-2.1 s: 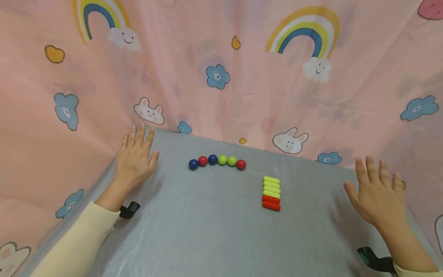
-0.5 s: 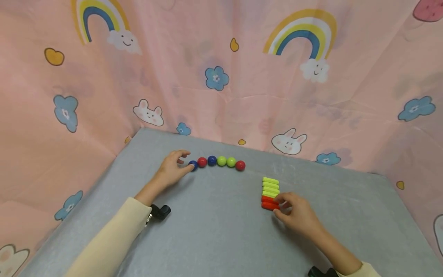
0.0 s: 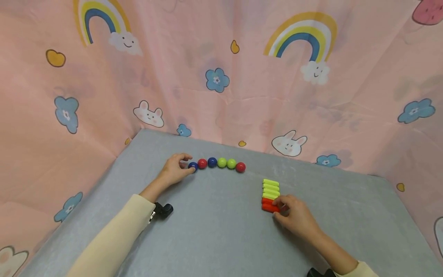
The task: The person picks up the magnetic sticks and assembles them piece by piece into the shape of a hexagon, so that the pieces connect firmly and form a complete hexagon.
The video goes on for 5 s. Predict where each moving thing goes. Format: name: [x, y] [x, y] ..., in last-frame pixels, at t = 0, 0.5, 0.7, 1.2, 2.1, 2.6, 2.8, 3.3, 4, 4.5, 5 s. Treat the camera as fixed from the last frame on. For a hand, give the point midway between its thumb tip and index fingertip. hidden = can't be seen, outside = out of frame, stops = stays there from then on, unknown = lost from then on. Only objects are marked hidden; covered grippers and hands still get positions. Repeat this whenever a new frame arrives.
blue magnetic ball: [193, 166] [193, 166] [193, 167] [191, 172] [202, 193] [209, 199] [209, 199] [210, 199] [211, 198] [209, 198] [207, 198]
red magnetic stick: [270, 208] [270, 208] [270, 208] [268, 211] [244, 203] [233, 202] [230, 202] [224, 201] [223, 199] [222, 199] [219, 197]
left hand: [200, 163] [201, 165] [201, 166] [199, 172] [213, 193] [219, 200] [220, 199] [220, 200] stops
right hand: [279, 209] [279, 210] [279, 210] [276, 212] [252, 204] [241, 203] [237, 202] [233, 201] [234, 199] [237, 196] [244, 175]

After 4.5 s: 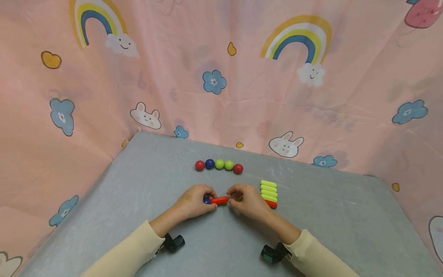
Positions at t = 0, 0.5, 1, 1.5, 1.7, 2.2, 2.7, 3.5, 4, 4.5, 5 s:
blue magnetic ball: [207, 200] [205, 200] [204, 199] [203, 199] [203, 199] [204, 199] [204, 200] [204, 201] [203, 210] [201, 220] [203, 221]
red magnetic stick: [219, 200] [217, 199] [217, 198] [215, 198] [215, 199] [215, 200] [217, 201] [215, 202] [217, 200] [212, 204] [211, 209]
red magnetic ball: [238, 168] [238, 168] [238, 168] [237, 174] [235, 179] [231, 196] [229, 199] [227, 198] [226, 197] [218, 195] [217, 195]
red magnetic stick: [271, 205] [271, 205] [271, 205] [271, 205] [271, 205] [271, 205] [271, 205] [269, 203] [269, 204] [267, 204] [261, 204]
right hand: [234, 198] [242, 177] [243, 167] [242, 173] [241, 179] [237, 195] [235, 198] [271, 205] [275, 205] [275, 205] [269, 206]

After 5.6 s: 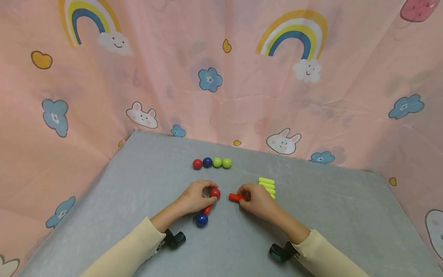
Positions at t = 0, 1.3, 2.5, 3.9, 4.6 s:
red magnetic stick: [237, 198] [226, 193] [219, 193] stops
lime green magnetic ball: [227, 163] [227, 163] [227, 163] [227, 164] [230, 174]
right hand: [245, 198] [238, 193] [235, 170] [232, 162] [235, 173]

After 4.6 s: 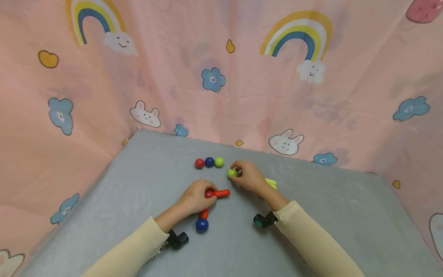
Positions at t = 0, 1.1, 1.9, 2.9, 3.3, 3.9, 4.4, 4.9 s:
blue magnetic ball: [201, 225] [202, 225] [202, 225] [202, 224] [203, 228] [206, 226] [212, 223] [214, 222]
red magnetic stick: [221, 193] [221, 194] [222, 194] [224, 193] [220, 192] [211, 187] [208, 184] [206, 184]
lime green magnetic ball: [232, 174] [234, 192] [235, 192] [235, 193] [230, 190] [220, 183] [215, 178] [212, 178]
lime green magnetic stick: [272, 198] [272, 198] hidden [268, 196] [267, 197] [267, 198] [266, 199] [258, 198]
left hand: [223, 195] [222, 195] [224, 194] [234, 192] [230, 191] [221, 186] [216, 182] [215, 180]
right hand: [237, 173] [239, 191] [243, 192] [272, 198] [273, 198] [272, 198] [272, 198] [264, 198]

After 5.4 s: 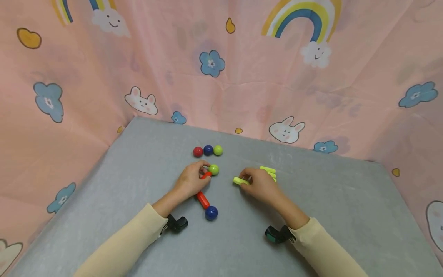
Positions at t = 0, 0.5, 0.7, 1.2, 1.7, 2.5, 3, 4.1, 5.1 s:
red magnetic stick: [206, 175] [207, 175] [207, 176] [207, 175] [207, 174] hidden hidden hidden [193, 192]
lime green magnetic ball: [214, 169] [213, 170] [214, 170] [214, 170] [214, 170] [207, 171] [202, 173] stops
lime green magnetic stick: [241, 182] [230, 174] [227, 173] [226, 173] [226, 174] [220, 173] [215, 173] stops
lime green magnetic ball: [218, 150] [218, 150] [218, 150] [218, 150] [218, 150] [218, 150] [219, 153] [228, 172] [227, 172]
right hand: [246, 182] [235, 174] [233, 173] [232, 174] [238, 167] [227, 150] [226, 152] [234, 172] [250, 175]

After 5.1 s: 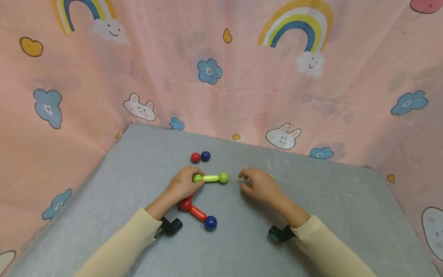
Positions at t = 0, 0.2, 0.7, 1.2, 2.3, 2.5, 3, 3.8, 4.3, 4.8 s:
blue magnetic ball: [210, 223] [211, 224] [215, 223] [219, 222] [220, 223] [220, 223] [220, 223] [226, 224] stops
red magnetic stick: [198, 213] [198, 214] [201, 216] [204, 218] [205, 219] [205, 219] [205, 220] [210, 225] [215, 228] [214, 226]
red magnetic ball: [186, 205] [185, 207] [186, 210] [189, 215] [190, 216] [189, 216] [189, 217] [194, 226] [198, 231] [198, 230]
red magnetic stick: [190, 197] [190, 198] [189, 200] [189, 203] [190, 205] [190, 205] [189, 205] [190, 210] [192, 216] [192, 216]
lime green magnetic ball: [197, 178] [196, 179] [193, 181] [191, 184] hidden hidden hidden hidden [186, 202] [185, 203]
lime green magnetic stick: [210, 178] [209, 178] [205, 178] [202, 180] [204, 180] [203, 180] [203, 180] [200, 183] stops
lime green magnetic ball: [224, 178] [222, 177] [218, 175] [215, 175] [215, 176] [214, 176] [215, 177] [208, 178] [203, 179] [202, 179]
lime green magnetic stick: [264, 185] [264, 185] [263, 186] [264, 186] [248, 188] [241, 186] [226, 181] [219, 179] [216, 178] [213, 179]
left hand: [210, 179] [209, 180] [206, 181] [203, 184] [214, 180] [214, 180] [214, 180] [209, 182] [212, 179] [213, 179]
right hand: [247, 181] [257, 183] [268, 188] [272, 186] [255, 189] [248, 188] [234, 182] [227, 179] [223, 178] [222, 173]

